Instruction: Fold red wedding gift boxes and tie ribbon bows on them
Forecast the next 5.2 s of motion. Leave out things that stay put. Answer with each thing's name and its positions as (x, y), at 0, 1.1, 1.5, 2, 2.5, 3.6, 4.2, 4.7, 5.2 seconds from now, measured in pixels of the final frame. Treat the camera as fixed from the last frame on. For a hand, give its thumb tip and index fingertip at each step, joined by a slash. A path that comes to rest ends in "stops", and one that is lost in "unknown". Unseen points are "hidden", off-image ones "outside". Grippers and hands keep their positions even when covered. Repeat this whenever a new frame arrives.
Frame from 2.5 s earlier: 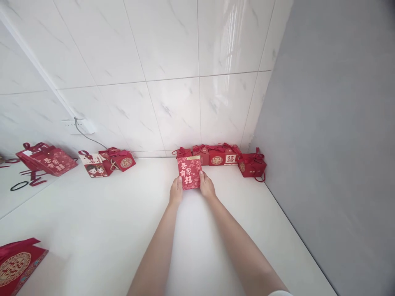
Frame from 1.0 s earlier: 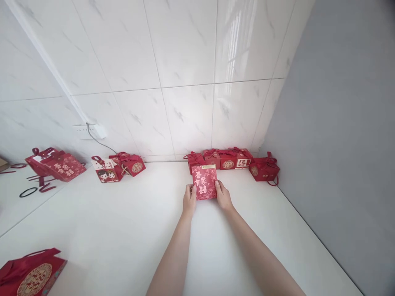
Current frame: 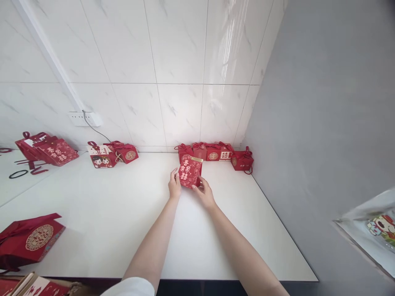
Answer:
red floral gift bag with Chinese characters: (190, 171) (187, 169) (192, 172) (189, 177) (108, 193) hidden hidden hidden hidden
red gift box with gold emblem and bow: (32, 239) (32, 239) (32, 239) (32, 239) (32, 239) (32, 239) (97, 198) (124, 180) (140, 178)
left hand: (179, 173)/(179, 168) (174, 176)/(193, 178) (183, 179)/(189, 178) (179, 180)/(183, 179) (167, 184)/(171, 182) (169, 178)/(173, 177) unknown
right hand: (194, 186)/(199, 175) (197, 175)/(195, 170) (202, 175)/(197, 172) (190, 186)/(194, 179) (117, 212)/(123, 194) (207, 184)/(208, 178) (205, 180)/(204, 176) stops

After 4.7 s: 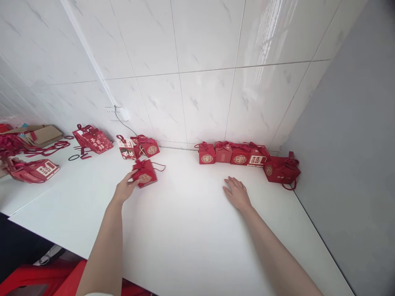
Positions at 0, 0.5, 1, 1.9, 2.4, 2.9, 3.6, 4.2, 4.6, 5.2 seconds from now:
red gift box with gold emblem and bow: (144, 173) (158, 173) (137, 174) (91, 158) stops
red and white cartoon couple gift box: (128, 149) (128, 149) (128, 149) (128, 149) (127, 148) (145, 159) (173, 181) (170, 184) (137, 156) (137, 156)
left hand: (140, 182)/(135, 173) (164, 180)/(141, 168) (140, 182)/(122, 168) unknown
right hand: (226, 187)/(225, 181) (226, 187)/(226, 181) (226, 188)/(225, 182) (227, 183)/(225, 182) (228, 179)/(226, 181) (230, 179)/(226, 180) (229, 183)/(226, 184) stops

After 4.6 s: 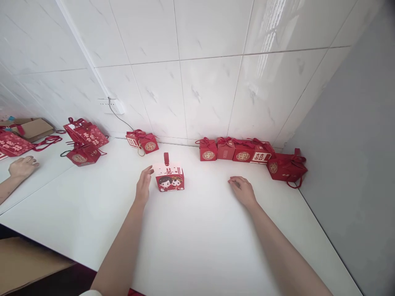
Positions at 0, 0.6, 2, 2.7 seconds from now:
red gift box with gold emblem and bow: (286, 168) (286, 168) (201, 189) (213, 200)
left hand: (153, 176)/(153, 168) (160, 174)/(142, 167) (188, 191)/(188, 177) (214, 228)/(215, 199)
right hand: (232, 182)/(229, 183) (232, 182)/(228, 182) (242, 191)/(242, 176) (243, 198)/(219, 198)

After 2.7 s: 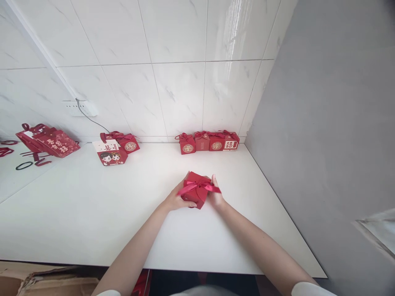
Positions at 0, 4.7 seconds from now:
red gift box with gold emblem and bow: (196, 190) (190, 181)
left hand: (195, 205)/(195, 183) (189, 163)/(192, 167)
right hand: (215, 176)/(198, 180) (198, 184)/(194, 179)

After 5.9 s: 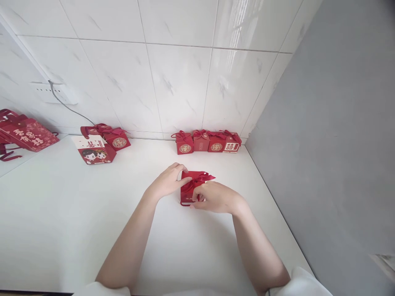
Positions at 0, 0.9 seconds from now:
left hand: (190, 177)/(188, 175) (195, 183)/(192, 184)
right hand: (195, 206)/(200, 208) (184, 206)/(190, 209)

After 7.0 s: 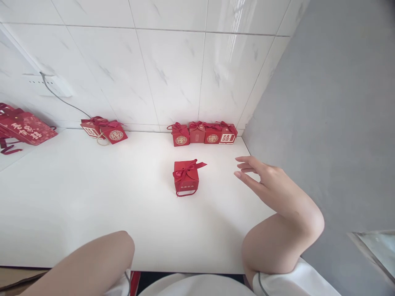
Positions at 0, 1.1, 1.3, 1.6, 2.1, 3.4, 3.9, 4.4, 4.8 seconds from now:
right hand: (240, 170)/(237, 162) (223, 168)/(220, 163) (202, 170)/(198, 171) (185, 188)/(182, 186) (186, 184)/(187, 189) (208, 158)/(210, 159) (204, 170)/(208, 174) (202, 155)/(202, 162) (195, 162)/(195, 164)

